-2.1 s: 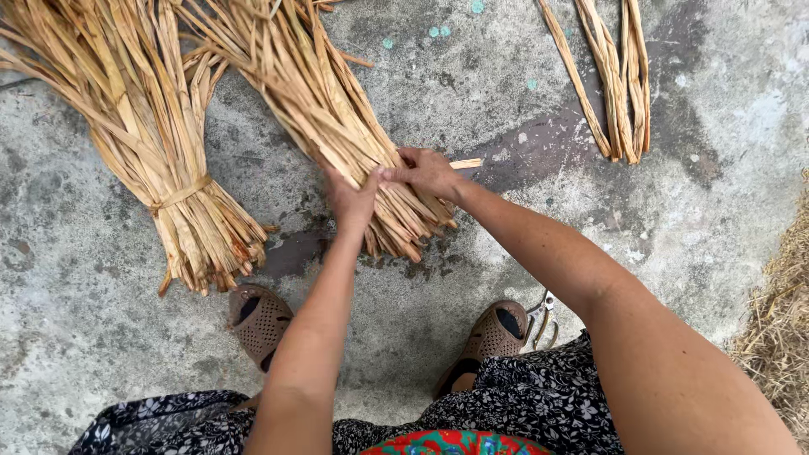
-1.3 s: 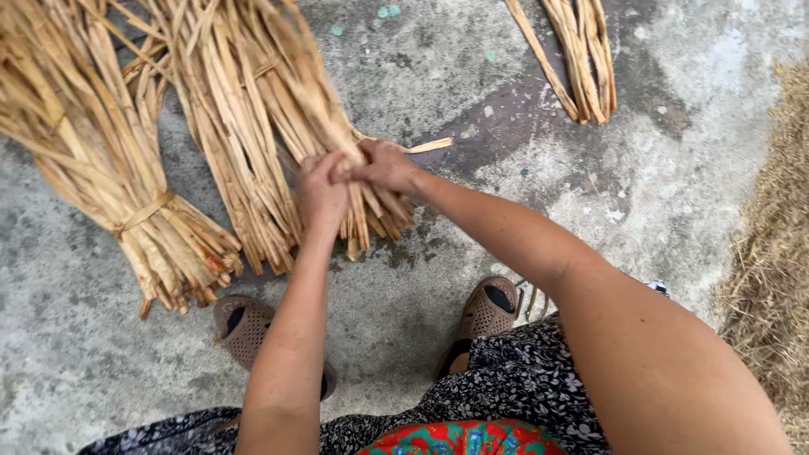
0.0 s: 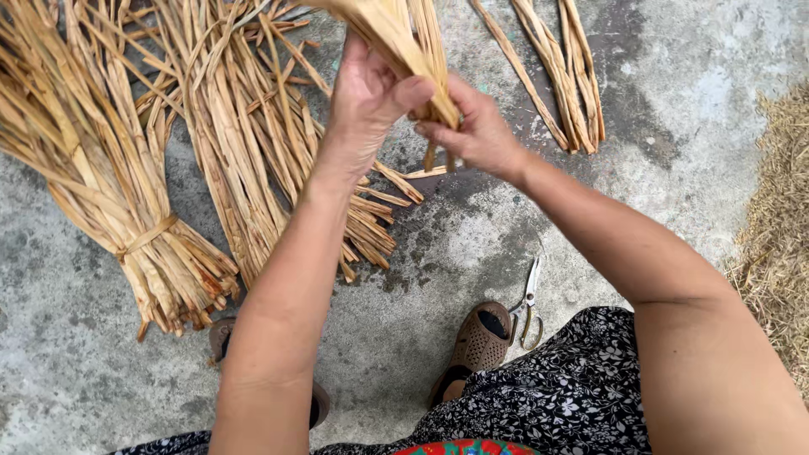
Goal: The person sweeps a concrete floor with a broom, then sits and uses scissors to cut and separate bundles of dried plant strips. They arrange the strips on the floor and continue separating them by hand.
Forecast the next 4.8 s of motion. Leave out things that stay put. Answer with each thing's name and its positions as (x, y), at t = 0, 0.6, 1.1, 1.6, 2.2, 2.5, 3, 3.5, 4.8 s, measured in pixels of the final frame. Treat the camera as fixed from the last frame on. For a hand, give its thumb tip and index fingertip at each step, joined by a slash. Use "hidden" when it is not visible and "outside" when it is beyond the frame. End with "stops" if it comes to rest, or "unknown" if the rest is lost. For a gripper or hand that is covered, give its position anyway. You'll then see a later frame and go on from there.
handful of dried plant strips: (404, 51) (462, 35) (505, 78) stops
handful of dried plant strips: hidden hidden hidden hidden hidden hidden hidden (322, 154) (386, 89)
left hand: (422, 105)/(388, 21) (477, 43)/(467, 6) (450, 62)/(427, 51) (493, 146)/(479, 141) (487, 187)/(477, 163) (414, 194)/(412, 179) (295, 196)/(276, 183) (335, 208)/(308, 193) (310, 225)/(327, 192)
right hand: (423, 130)/(419, 107) (444, 129)/(444, 120) (490, 133)/(487, 135) (505, 126)/(500, 131) (541, 128)/(544, 134) (541, 120)/(549, 98) (387, 162)/(386, 145) (349, 172)/(358, 170) (406, 115)/(407, 117)

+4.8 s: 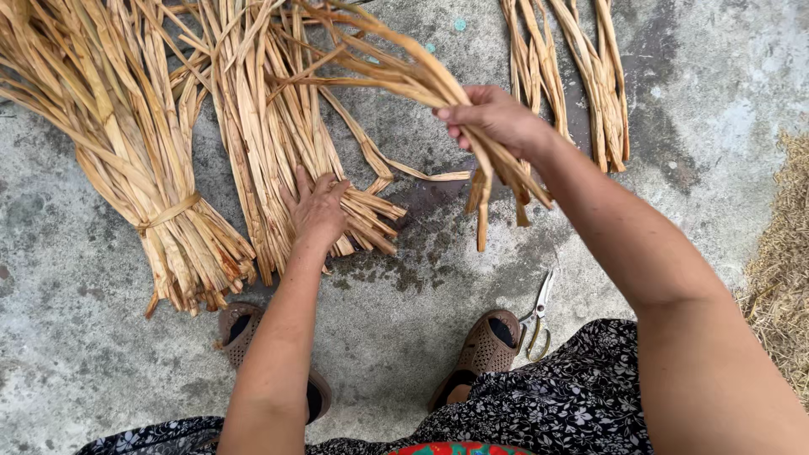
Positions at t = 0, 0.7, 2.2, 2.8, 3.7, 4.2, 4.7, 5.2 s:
loose pile of dried plant strips: (278, 139) (276, 124) (256, 132) stops
handful of dried plant strips: (537, 70) (537, 70) (537, 70) (537, 70) (537, 70) (537, 70) (546, 93) (540, 78)
handful of dried plant strips: (423, 88) (505, 45) (412, 57) (413, 112) (479, 91) (466, 111) (466, 108) (472, 113)
left hand: (327, 217)/(347, 185) (359, 192)/(356, 172) (472, 92)/(462, 58) (416, 160)/(394, 153) (495, 152)/(490, 154) (479, 188)/(482, 193) (476, 208)/(453, 169) (498, 222)/(501, 182)
right hand: (441, 116)/(440, 118) (483, 47)/(483, 40) (408, 163)/(411, 142) (411, 166)/(419, 166) (478, 118)/(488, 121) (500, 151)/(505, 155) (539, 129)/(546, 119) (570, 130)/(581, 108)

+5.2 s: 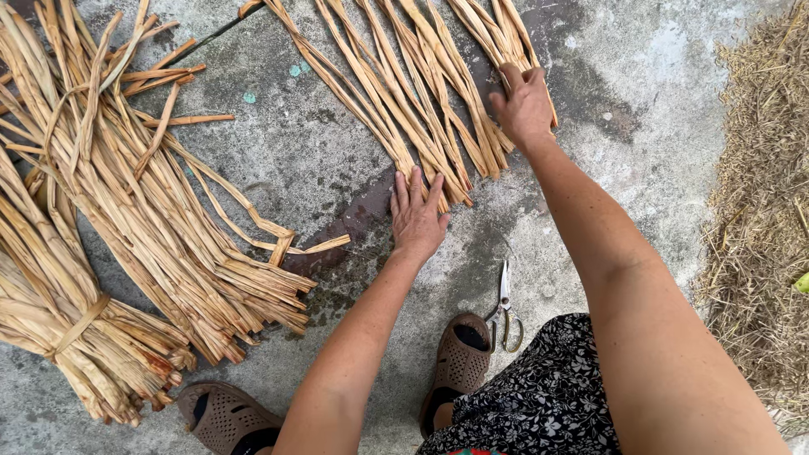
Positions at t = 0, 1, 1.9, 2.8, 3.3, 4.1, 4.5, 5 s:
handful of dried plant strips: hidden hidden (234, 169) (217, 157) (233, 149) (226, 138) (220, 137) (169, 115)
left hand: (447, 217)/(439, 174) (119, 317)/(117, 279) (209, 270)/(232, 225) (240, 161)/(264, 154) (260, 172)/(263, 171) (255, 149)/(251, 146) (249, 151)/(245, 148) (196, 117)/(204, 110)
right hand: (496, 100)/(503, 73) (292, 219)/(295, 181) (280, 226)/(284, 216) (241, 214)/(252, 206) outside outside outside (142, 275)/(133, 213)

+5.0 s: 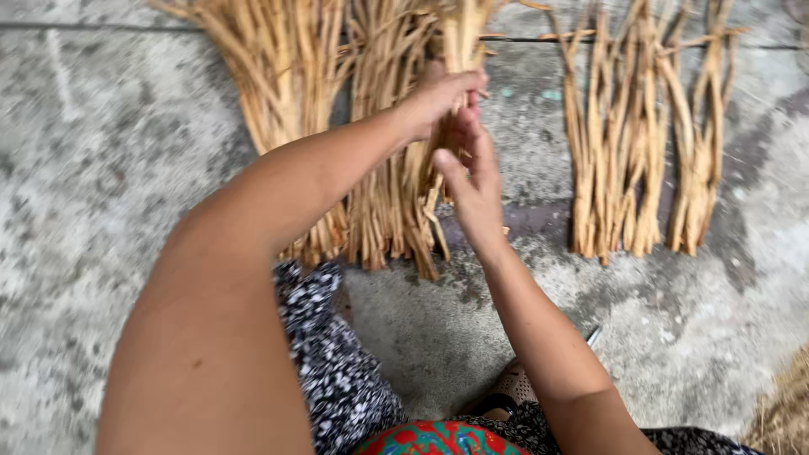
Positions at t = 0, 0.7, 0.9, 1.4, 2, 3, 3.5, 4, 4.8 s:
loose pile of dried plant strips: (386, 139) (386, 139) (386, 139) (386, 139) (308, 82) (259, 99) stops
handful of dried plant strips: (461, 70) (464, 114) (459, 121) (459, 131) (545, 88) (456, 102) (556, 125) (545, 158) (551, 169)
left hand: (482, 82)/(481, 81) (478, 113)/(460, 89) (443, 160)/(434, 130) (405, 195)/(433, 169) (316, 153)/(313, 136) (482, 76)/(481, 74) (559, 62)/(534, 43) (479, 170)/(475, 163) (465, 147)/(463, 142)
right hand: (437, 158)/(457, 115) (442, 164)/(434, 168) (443, 178)/(440, 185) (430, 203)/(430, 206) (490, 130)/(492, 110) (405, 186)/(407, 187) (512, 190)/(516, 188) (534, 208)/(525, 212) (564, 228)/(558, 238)

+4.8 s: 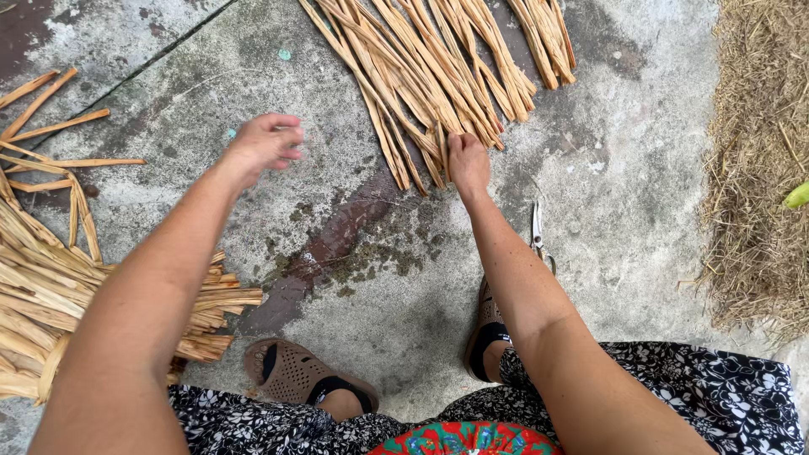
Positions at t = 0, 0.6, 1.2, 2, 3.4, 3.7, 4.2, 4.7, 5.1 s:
handful of dried plant strips: hidden hidden (71, 299) (125, 226) (221, 85) (313, 114) (341, 117) (345, 117) (324, 121)
left hand: (300, 133)/(298, 124) (14, 234)/(5, 269) (87, 285)/(61, 300) (183, 211)/(171, 192) (252, 76)/(259, 63) (320, 126)/(317, 137) (336, 164)/(335, 157) (340, 174)/(327, 155) (333, 181)/(327, 167)
right hand: (452, 132)/(454, 143) (402, 118)/(400, 115) (354, 157)/(346, 153) (244, 260)/(236, 207) (273, 168)/(277, 160) (337, 170)/(345, 170) (374, 167)/(381, 175) (391, 163)/(397, 160) (378, 171)/(381, 166)

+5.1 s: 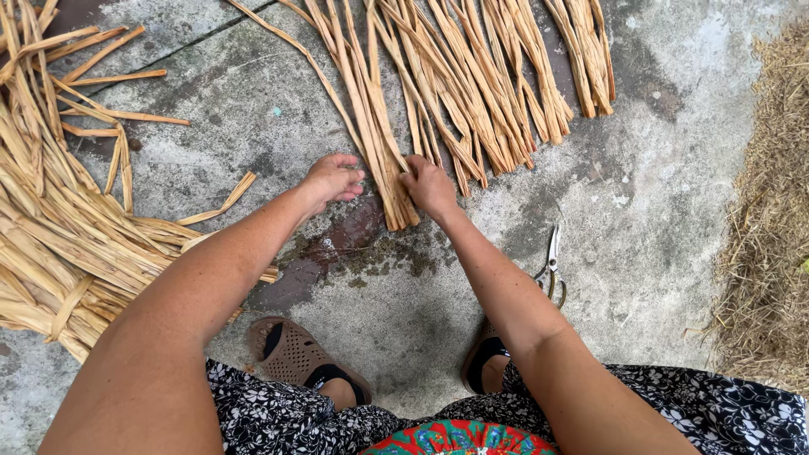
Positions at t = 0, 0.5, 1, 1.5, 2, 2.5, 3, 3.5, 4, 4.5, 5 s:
handful of dried plant strips: hidden hidden hidden (99, 236) (63, 211) (174, 124) (203, 155) (326, 134) (322, 141) (327, 142) (333, 136)
left hand: (361, 174)/(356, 160) (139, 129)/(138, 114) (132, 238)/(112, 274) (141, 232)/(106, 258) (69, 191)/(78, 194) (229, 155)/(197, 117) (286, 176)/(289, 173) (316, 192)/(312, 183) (309, 194)/(308, 193) (294, 211)/(295, 203) (116, 215)/(87, 241)
right hand: (405, 171)/(409, 167) (421, 164)/(433, 151) (392, 148)/(390, 144) (371, 176)/(366, 172) (348, 176)/(342, 173) (253, 240)/(253, 173) (288, 217)/(287, 196) (346, 198)/(353, 195) (349, 194)/(355, 186) (372, 191)/(382, 172) (368, 182)/(363, 163)

